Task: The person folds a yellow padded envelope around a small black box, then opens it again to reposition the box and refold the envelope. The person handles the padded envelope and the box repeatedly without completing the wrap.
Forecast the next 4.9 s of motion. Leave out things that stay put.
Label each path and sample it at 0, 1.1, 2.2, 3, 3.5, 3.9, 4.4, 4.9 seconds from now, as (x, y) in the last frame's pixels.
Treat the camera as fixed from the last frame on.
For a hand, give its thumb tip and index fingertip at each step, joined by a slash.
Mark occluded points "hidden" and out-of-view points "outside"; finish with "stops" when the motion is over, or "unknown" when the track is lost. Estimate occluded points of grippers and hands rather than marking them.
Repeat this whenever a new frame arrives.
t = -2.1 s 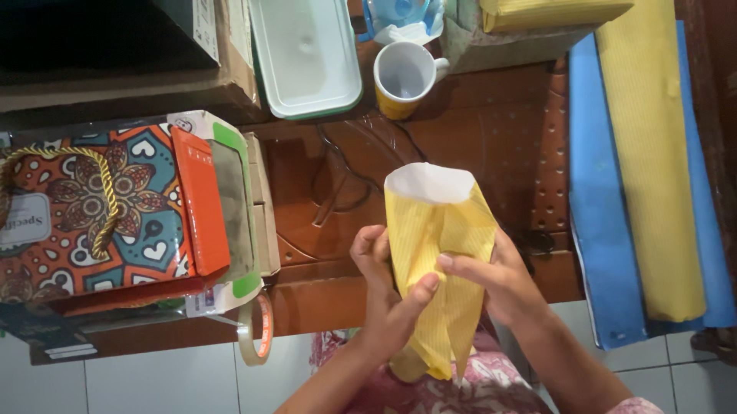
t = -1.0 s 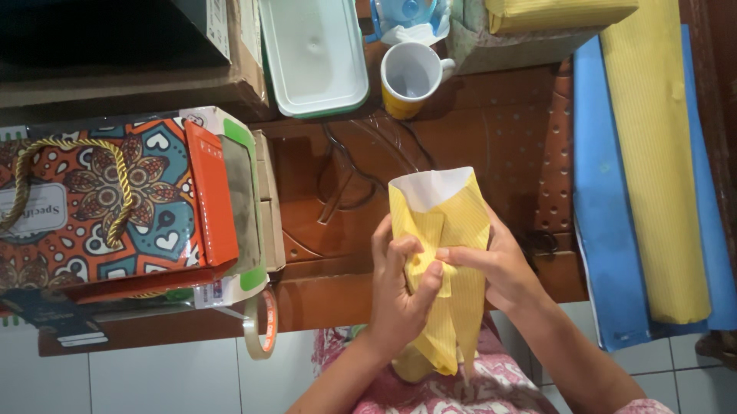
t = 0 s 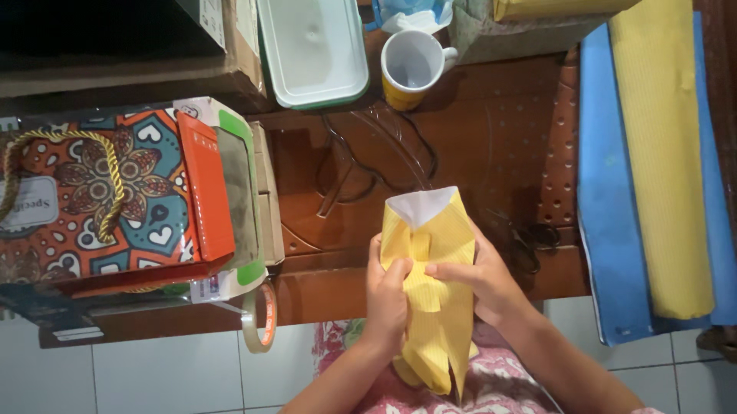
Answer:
small yellow wrapping paper (envelope) with white inside: (431, 282) (413, 297) (419, 308) (419, 225) (417, 221) (416, 222) (419, 224) (423, 222)
left hand: (407, 261)/(401, 230) (378, 259)/(387, 243) (382, 279)/(385, 252) (390, 198)/(371, 158) (414, 230)/(390, 169) (415, 226)/(391, 168) (415, 226)/(392, 168) (430, 241)/(413, 199)
right hand: (432, 269)/(434, 215) (435, 293)/(448, 251) (434, 302)/(430, 276) (443, 179)/(437, 171) (427, 227)/(427, 201) (429, 223)/(427, 210) (442, 225)/(433, 213) (443, 236)/(437, 198)

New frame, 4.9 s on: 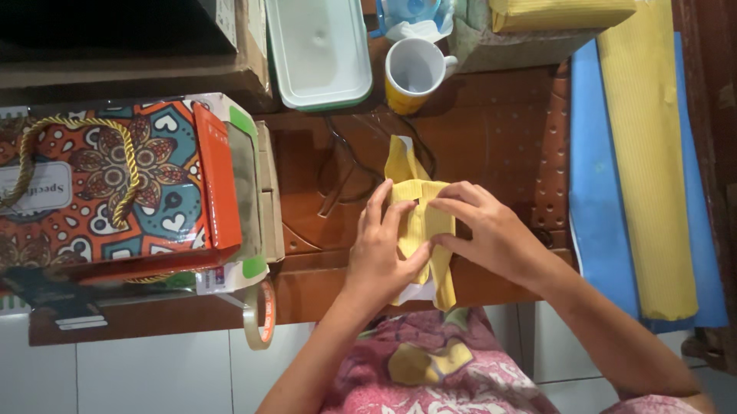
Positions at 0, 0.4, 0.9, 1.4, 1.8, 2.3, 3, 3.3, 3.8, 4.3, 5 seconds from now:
left hand: (427, 246)/(410, 206) (412, 239)/(410, 205) (415, 240)/(412, 206) (415, 241)/(413, 206) (415, 241)/(411, 204) (419, 240)/(413, 202) (431, 248)/(413, 200) (432, 249)/(415, 203) (371, 238)/(348, 193) (357, 239)/(363, 210) (377, 223)/(343, 179)
right hand: (439, 242)/(434, 205) (425, 267)/(439, 206) (438, 239)/(437, 227) (431, 233)/(431, 227) (431, 224)/(437, 224) (435, 219)/(441, 219) (432, 225)/(435, 218) (436, 224)/(438, 222) (495, 208)/(494, 203) (507, 216)/(504, 209) (456, 231)/(478, 174)

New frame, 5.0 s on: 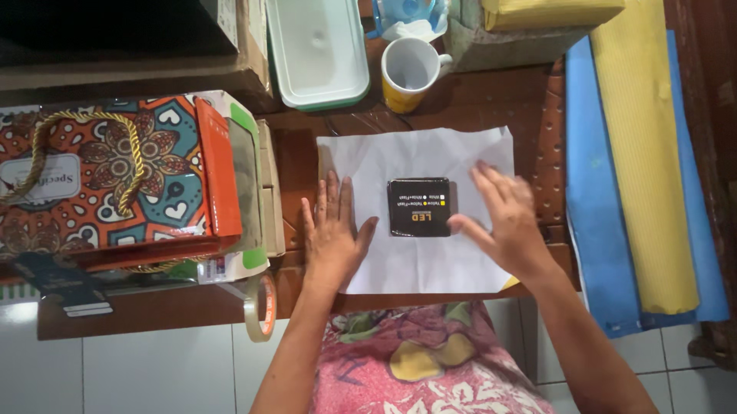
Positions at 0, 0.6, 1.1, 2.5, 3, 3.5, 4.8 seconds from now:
small yellow wrapping paper (envelope) with white inside: (417, 214) (420, 217) (420, 216) (434, 216) (423, 216) (431, 217) (419, 226)
small black LED box: (419, 207) (428, 196) (429, 205) (429, 207) (429, 200) (420, 208) (428, 219)
left hand: (376, 220)/(343, 178) (377, 222)/(344, 180) (379, 222)/(346, 180) (372, 226)/(360, 194) (350, 241)/(342, 213) (352, 237)/(339, 212) (335, 197)/(321, 181)
right hand: (453, 226)/(474, 171) (435, 201)/(438, 166) (448, 200)/(453, 187) (440, 208)/(452, 188) (425, 238)/(437, 158) (418, 242)/(397, 169) (462, 227)/(402, 205)

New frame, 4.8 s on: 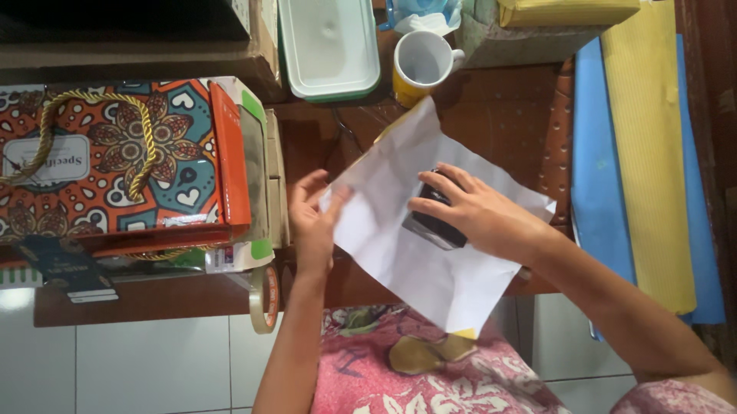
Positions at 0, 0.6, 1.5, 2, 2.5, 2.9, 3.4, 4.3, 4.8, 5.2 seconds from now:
small yellow wrapping paper (envelope) with white inside: (428, 221) (421, 218) (424, 214) (426, 212) (424, 216) (439, 221) (439, 221) (440, 233) stops
small black LED box: (438, 214) (420, 216) (428, 207) (429, 206) (430, 209) (437, 211) stops
left hand: (344, 189)/(329, 173) (379, 249)/(356, 223) (427, 243)/(402, 200) (428, 242)/(402, 198) (428, 245)/(406, 199) (430, 249)/(381, 183) (426, 238)/(382, 179) (421, 222)/(407, 182) (421, 221)/(408, 187) (424, 222)/(410, 188)
right hand: (471, 224)/(412, 199) (454, 233)/(407, 178) (453, 208)/(450, 150) (466, 208)/(464, 185) (467, 215)/(446, 188) (469, 200)/(456, 188) (485, 189)/(442, 165) (489, 191)/(433, 180) (480, 184)/(428, 185) (474, 179)/(428, 183)

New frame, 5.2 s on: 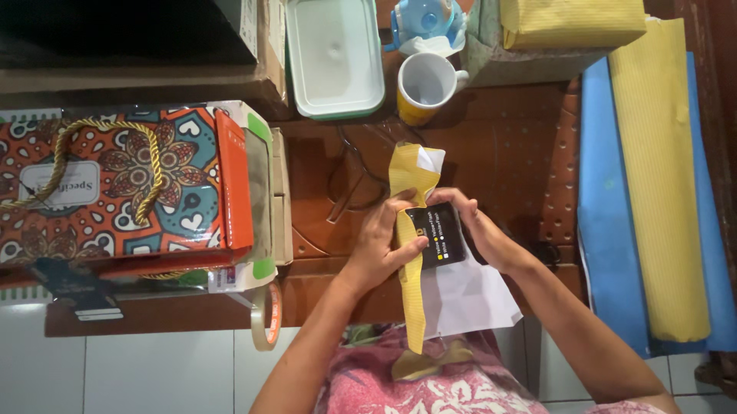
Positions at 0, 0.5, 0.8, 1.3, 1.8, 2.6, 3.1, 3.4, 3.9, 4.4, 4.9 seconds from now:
small yellow wrapping paper (envelope) with white inside: (441, 255) (441, 257) (441, 256) (442, 237) (404, 255) (473, 368) (443, 359) (496, 375) (648, 305) (678, 246) (696, 273)
small black LED box: (435, 236) (435, 236) (436, 232) (437, 231) (551, 184) (513, 205) (494, 216) stops
large yellow wrapping paper sheet: (661, 179) (661, 179) (661, 179) (661, 179) (661, 179) (661, 179) (661, 179) (661, 179) (661, 179) (661, 179) (644, 198)
left hand: (424, 242)/(411, 208) (429, 248)/(409, 203) (428, 243)/(405, 196) (394, 236)/(393, 240) (336, 264)/(329, 231) (356, 272)/(364, 259) (313, 288)/(376, 256) (457, 300)/(443, 264) (490, 261)/(511, 243) (610, 196)/(595, 188) (647, 156)/(599, 157)
right hand: (474, 202)/(429, 202) (474, 188)/(425, 207) (482, 181)/(430, 196) (446, 286)/(423, 204) (524, 224)/(599, 147) (580, 202)/(483, 221) (493, 280)/(490, 252) (485, 289)/(479, 257) (621, 279)/(627, 252) (677, 234)/(667, 220) (646, 275)/(643, 242)

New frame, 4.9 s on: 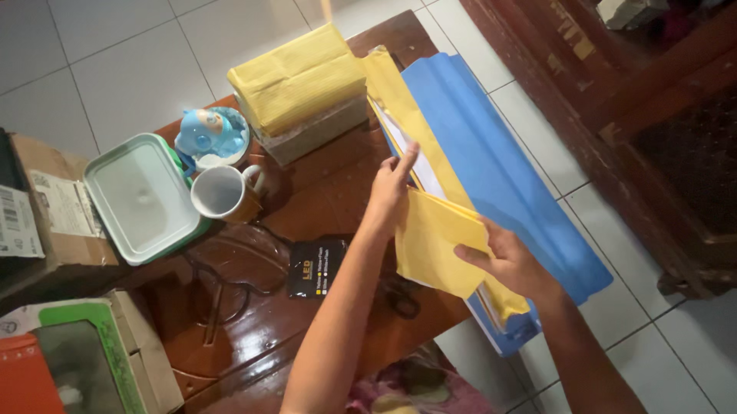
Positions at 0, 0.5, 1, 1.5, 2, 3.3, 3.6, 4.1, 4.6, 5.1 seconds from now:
small yellow wrapping paper (envelope) with white inside: (443, 244) (548, 204) (497, 216) outside stops
large yellow wrapping paper sheet: (438, 178) (446, 170) (295, 284) outside (264, 344) (189, 356) (252, 323) (229, 369) (181, 395) (147, 403)
left hand: (410, 146)/(402, 158) (432, 177)/(435, 164) (308, 229)/(304, 213) (203, 398)/(199, 406) (135, 379)/(152, 354) (106, 402)/(117, 387) (120, 392)/(133, 386) (112, 411)/(111, 393) (155, 405)/(111, 397) outside/(133, 412)
right hand: (459, 249)/(451, 218) (576, 197)/(556, 184) (521, 191)/(563, 169) (317, 361)/(335, 348) (380, 283)/(387, 262) (430, 217)/(432, 215) (502, 198)/(502, 199) (477, 219)/(475, 222) (389, 254)/(402, 231) (378, 262)/(379, 256)

